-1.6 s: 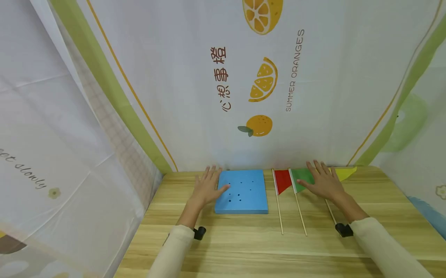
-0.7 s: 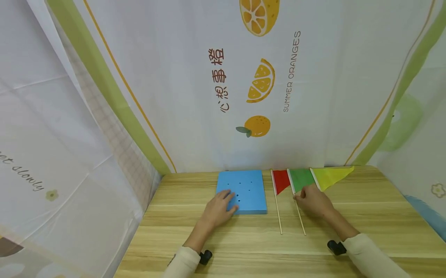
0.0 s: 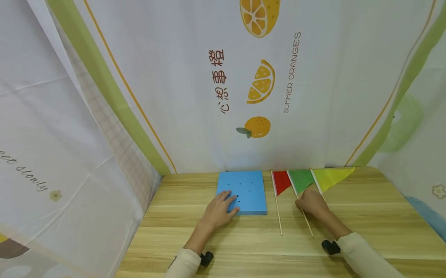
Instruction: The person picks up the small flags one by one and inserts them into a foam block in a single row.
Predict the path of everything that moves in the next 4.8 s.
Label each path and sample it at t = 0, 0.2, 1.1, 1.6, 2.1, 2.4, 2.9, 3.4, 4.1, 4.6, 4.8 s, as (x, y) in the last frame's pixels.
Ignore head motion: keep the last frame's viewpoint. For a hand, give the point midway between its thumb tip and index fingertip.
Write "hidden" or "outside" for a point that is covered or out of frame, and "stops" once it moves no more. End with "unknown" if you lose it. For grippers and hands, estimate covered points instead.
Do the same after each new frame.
green pennant flag on a stick: (298, 181) (299, 181) (297, 176) (294, 167) (287, 161) (283, 156) (275, 148) (268, 143) (259, 137) (250, 136) (247, 136)
right hand: (301, 206) (300, 207) (296, 200) (293, 196) (288, 191) (283, 188) (274, 182) (267, 179) (256, 173) (246, 169) (243, 168)

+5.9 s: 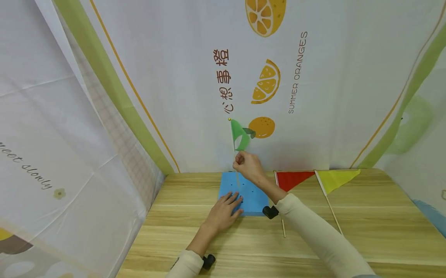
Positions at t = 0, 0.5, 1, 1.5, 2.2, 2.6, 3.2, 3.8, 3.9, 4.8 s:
green pennant flag on a stick: (237, 134) (232, 135) (231, 137) (228, 139) (229, 142) (228, 143) (231, 149) stops
right hand: (232, 164) (228, 164) (226, 164) (225, 166) (225, 168) (225, 168) (230, 167) (251, 168) (255, 169) (281, 188)

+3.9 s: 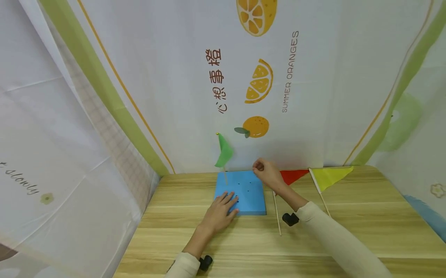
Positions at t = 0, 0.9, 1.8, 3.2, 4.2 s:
red pennant flag on a stick: (288, 177) (288, 177) (288, 177) (283, 180) (275, 162)
right hand: (250, 170) (276, 187) (275, 204) (281, 205) (274, 194)

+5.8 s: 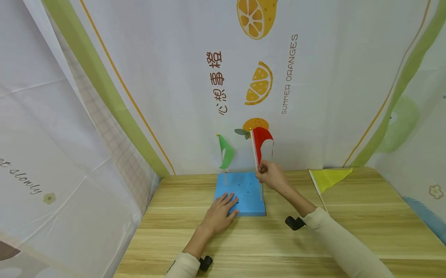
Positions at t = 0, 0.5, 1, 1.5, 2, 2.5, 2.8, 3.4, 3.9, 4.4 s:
red pennant flag on a stick: (259, 140) (253, 137) (248, 135) (241, 130) (240, 132) (239, 134) (239, 135) (240, 139) stops
right hand: (255, 174) (248, 168) (242, 165) (237, 164) (235, 163) (234, 165) (234, 166) (234, 169) (237, 169) (249, 173)

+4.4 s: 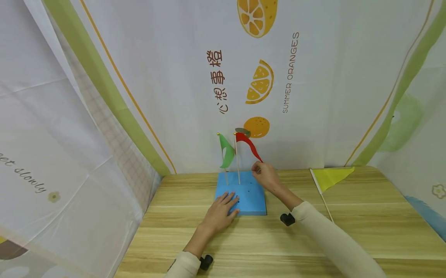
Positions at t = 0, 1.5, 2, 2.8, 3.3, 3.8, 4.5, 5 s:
right hand: (250, 172) (288, 181) (306, 185) (323, 202) (324, 204) (323, 204) (320, 202) (316, 197)

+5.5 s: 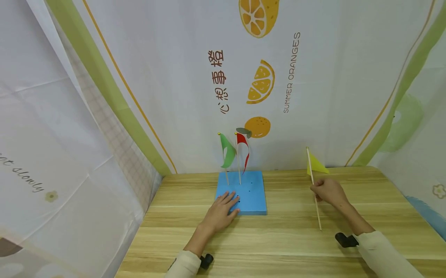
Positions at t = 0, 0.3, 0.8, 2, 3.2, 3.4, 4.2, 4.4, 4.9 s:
yellow pennant flag on a stick: (314, 164) (313, 158) (307, 153) (287, 137) (273, 129) (270, 128) (263, 131) (259, 131) (254, 132)
right hand: (311, 191) (306, 187) (299, 182) (278, 170) (265, 163) (263, 162) (255, 160) (252, 160) (248, 160)

